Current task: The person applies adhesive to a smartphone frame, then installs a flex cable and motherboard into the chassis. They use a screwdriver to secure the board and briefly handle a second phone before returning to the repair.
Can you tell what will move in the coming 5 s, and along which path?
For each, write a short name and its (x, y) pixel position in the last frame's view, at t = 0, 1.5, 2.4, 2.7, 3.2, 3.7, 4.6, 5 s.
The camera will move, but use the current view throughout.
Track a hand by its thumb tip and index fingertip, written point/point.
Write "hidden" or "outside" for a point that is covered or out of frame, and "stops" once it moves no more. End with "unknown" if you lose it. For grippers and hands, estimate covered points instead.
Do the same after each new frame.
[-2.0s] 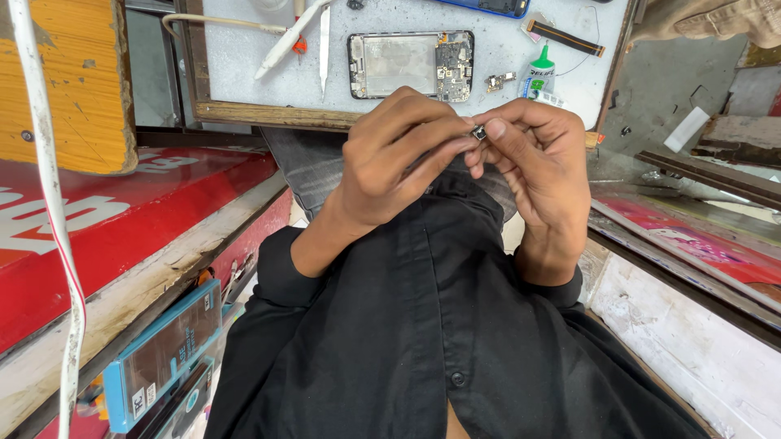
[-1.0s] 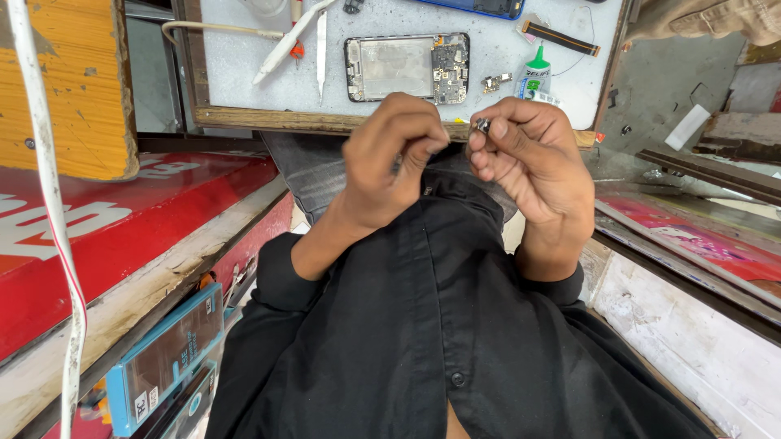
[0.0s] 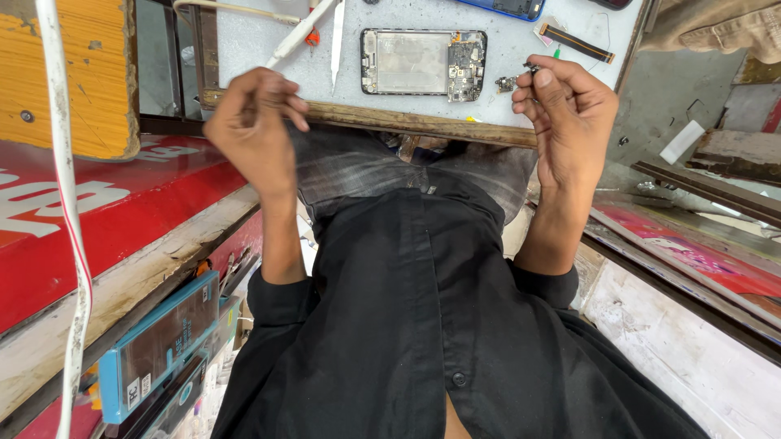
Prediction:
small black camera module: (532, 68) (507, 82) (479, 87) (478, 89) (478, 88) (478, 97) stops
phone motherboard: (465, 71) (464, 66) (461, 74) (465, 77) (471, 81) (473, 88) stops
left hand: (273, 76)/(283, 73) (454, 108)/(467, 36) (460, 117)/(475, 37) (463, 119)/(477, 40) (464, 125)/(480, 50) (467, 132)/(486, 53) (465, 129)/(487, 84) (471, 132)/(484, 86)
right hand: (542, 71)/(535, 58) (510, 85)/(511, 65) (476, 94)/(484, 72) (478, 97)/(481, 87) (484, 96)/(485, 88) (478, 104)/(488, 103) (483, 106)/(481, 98) (489, 103)/(482, 96)

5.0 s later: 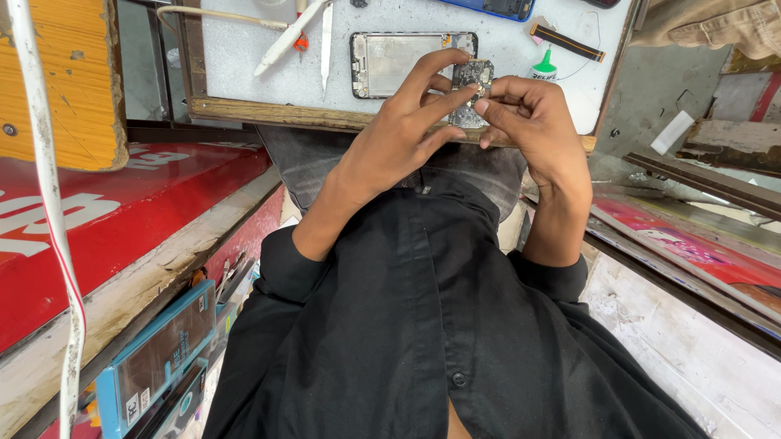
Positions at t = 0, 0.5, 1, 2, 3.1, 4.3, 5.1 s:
phone motherboard: (470, 94) (461, 106) (452, 104) (468, 99) (469, 107) (462, 103) (461, 85)
left hand: (465, 136)/(478, 91) (457, 119)/(475, 104) (447, 112)/(463, 99) (460, 108)/(467, 90) (463, 114)/(474, 99) (459, 106)/(466, 78) (466, 121)/(449, 58)
right hand: (482, 106)/(475, 99) (472, 116)/(465, 110) (469, 119)/(459, 102) (477, 109)/(474, 91) (480, 108)/(480, 101) (470, 106)/(473, 96) (482, 96)/(485, 83)

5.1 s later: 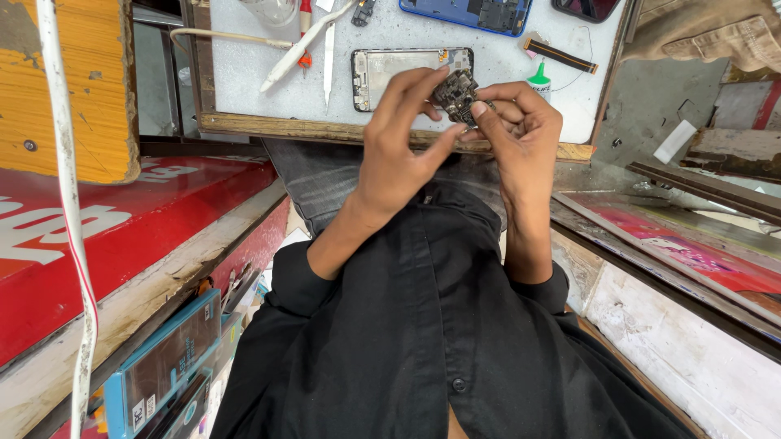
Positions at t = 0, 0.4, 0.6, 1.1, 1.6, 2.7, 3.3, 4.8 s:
phone motherboard: (458, 96) (462, 99) (460, 105) (452, 119) (463, 74) (456, 66) (455, 68) (455, 76)
left hand: (462, 131)/(445, 70) (467, 138)/(443, 53) (460, 147)/(450, 59) (451, 153)/(445, 81) (448, 110)/(457, 84) (444, 110)/(451, 92) (443, 109)/(452, 92) (451, 84)/(459, 53)
right hand: (478, 106)/(481, 94) (472, 113)/(476, 88) (472, 118)/(473, 98) (464, 130)/(463, 111) (475, 88)/(478, 70) (486, 41)/(469, 31) (466, 76)/(466, 36) (457, 93)/(478, 27)

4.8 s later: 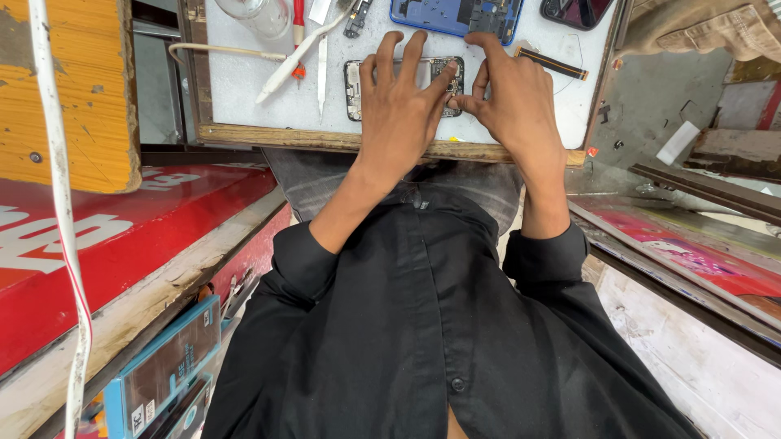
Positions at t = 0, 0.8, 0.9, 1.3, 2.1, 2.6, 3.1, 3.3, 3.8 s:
phone motherboard: (448, 85) (446, 82) (446, 82) (449, 84) (455, 77) stops
open smartphone chassis: (404, 89) (400, 82) (401, 81) (406, 80) (411, 75) stops
left hand: (444, 93)/(451, 64) (431, 114)/(449, 57) (431, 114)/(449, 57) (431, 116)/(452, 57) (460, 95)/(458, 53) (457, 94)/(456, 54) (454, 91)/(454, 57) (455, 91)/(453, 56) (430, 90)/(433, 75)
right hand: (450, 102)/(469, 37) (573, 95)/(579, 89) (572, 98)/(578, 92) (565, 102)/(567, 98) (560, 102)/(563, 98) (557, 99)/(561, 100) (550, 99)/(555, 97) stops

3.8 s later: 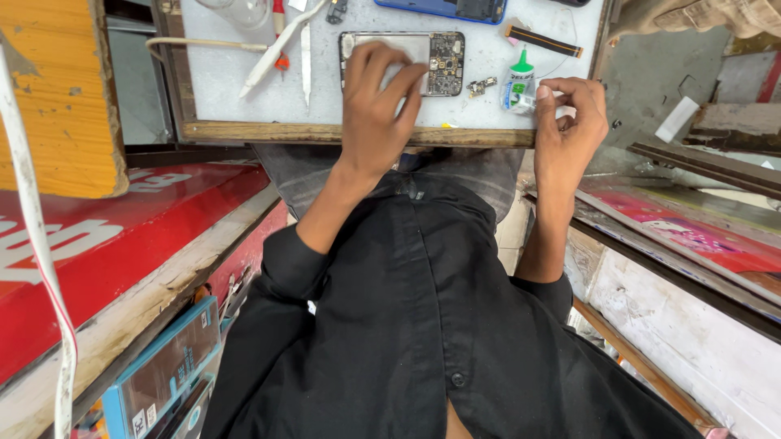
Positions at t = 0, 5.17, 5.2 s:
right hand: (542, 91)/(545, 88) (394, 149)/(386, 149) (394, 149)/(386, 149)

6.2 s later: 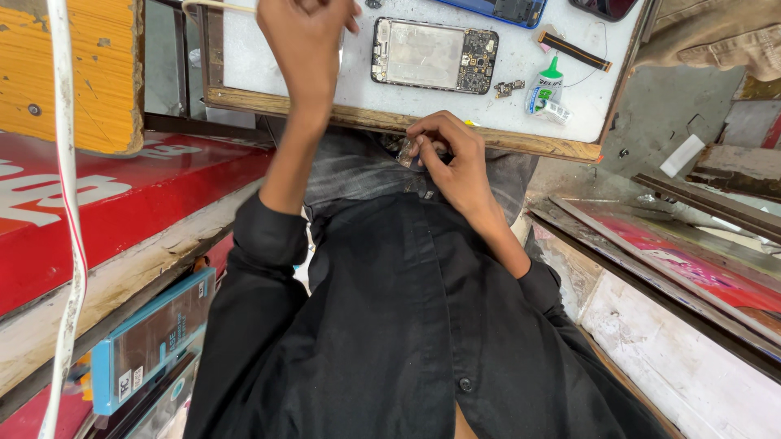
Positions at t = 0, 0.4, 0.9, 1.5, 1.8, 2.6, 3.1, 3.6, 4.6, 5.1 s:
white corded pen tool: (306, 35) (306, 35) (306, 35) (306, 35) (306, 35) (306, 35) (306, 35) (306, 35) (316, 31) (293, 23)
left hand: outside (372, 69)/(374, 60) (418, 98)/(413, 84) (422, 100)/(424, 91) (426, 105)/(426, 96) (416, 98)/(417, 89) (408, 92)/(410, 82) (414, 100)/(426, 83) (321, 29)/(310, 10) (276, 15)/(266, 1)
right hand: (420, 137)/(412, 131) (442, 138)/(435, 133) (499, 124)/(491, 120) (504, 120)/(496, 115) (505, 119)/(499, 114) (503, 118)/(497, 109) (493, 97)/(497, 78) (497, 97)/(497, 87) (497, 101)/(494, 94) (498, 102)/(494, 94)

